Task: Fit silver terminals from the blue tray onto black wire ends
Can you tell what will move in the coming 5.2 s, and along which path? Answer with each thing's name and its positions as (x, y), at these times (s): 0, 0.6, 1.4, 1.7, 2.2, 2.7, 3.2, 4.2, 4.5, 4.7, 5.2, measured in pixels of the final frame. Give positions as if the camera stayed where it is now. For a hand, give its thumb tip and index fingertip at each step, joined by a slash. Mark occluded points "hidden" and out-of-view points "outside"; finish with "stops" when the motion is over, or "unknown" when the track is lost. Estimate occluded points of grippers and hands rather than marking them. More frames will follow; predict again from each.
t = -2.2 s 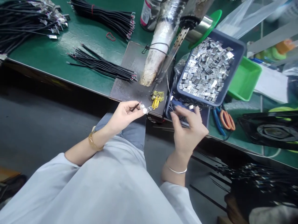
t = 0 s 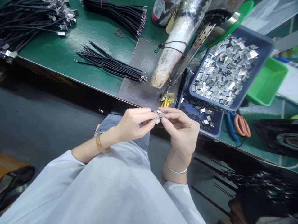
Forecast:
short black wire: (143, 123) (140, 114) (145, 102) (148, 97) (147, 98) (146, 99) (146, 100) (147, 101) (148, 98) (146, 102) (148, 111)
small silver terminal: (159, 113) (169, 111) (165, 100) (167, 96) (164, 98) (163, 98) (162, 101) (163, 101) (164, 98) (161, 103) (164, 110)
left hand: (157, 119)/(159, 123) (165, 116)/(155, 116) (167, 103)/(159, 105) (173, 97)/(159, 103) (165, 99)/(159, 103) (161, 99)/(159, 104) (160, 102)/(159, 106) (157, 102)/(160, 108) (158, 99)/(161, 103) (156, 102)/(160, 106) (157, 112)/(159, 117)
right hand: (159, 117)/(160, 118) (170, 118)/(171, 115) (162, 109)/(161, 113) (163, 105)/(162, 109) (163, 107)/(163, 109) (163, 105)/(163, 106) (161, 106)/(161, 110) (161, 106)/(163, 109) (161, 101)/(162, 104) (159, 105)/(161, 109) (168, 105)/(170, 110)

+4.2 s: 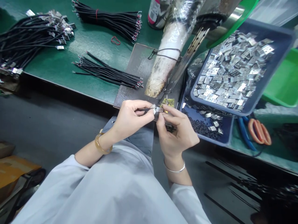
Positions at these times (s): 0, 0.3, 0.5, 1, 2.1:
short black wire: (143, 110) (144, 107) (142, 111) (144, 121) (144, 110)
small silver terminal: (160, 110) (160, 107) (158, 111) (161, 120) (160, 106)
left hand: (153, 111)/(157, 117) (154, 108)/(158, 112) (153, 111)/(157, 115) (154, 122)/(156, 127) (151, 106)/(154, 112)
right hand: (158, 114)/(160, 119) (158, 110)/(159, 114) (157, 114)/(157, 119) (165, 115)/(167, 120) (159, 111)/(160, 114)

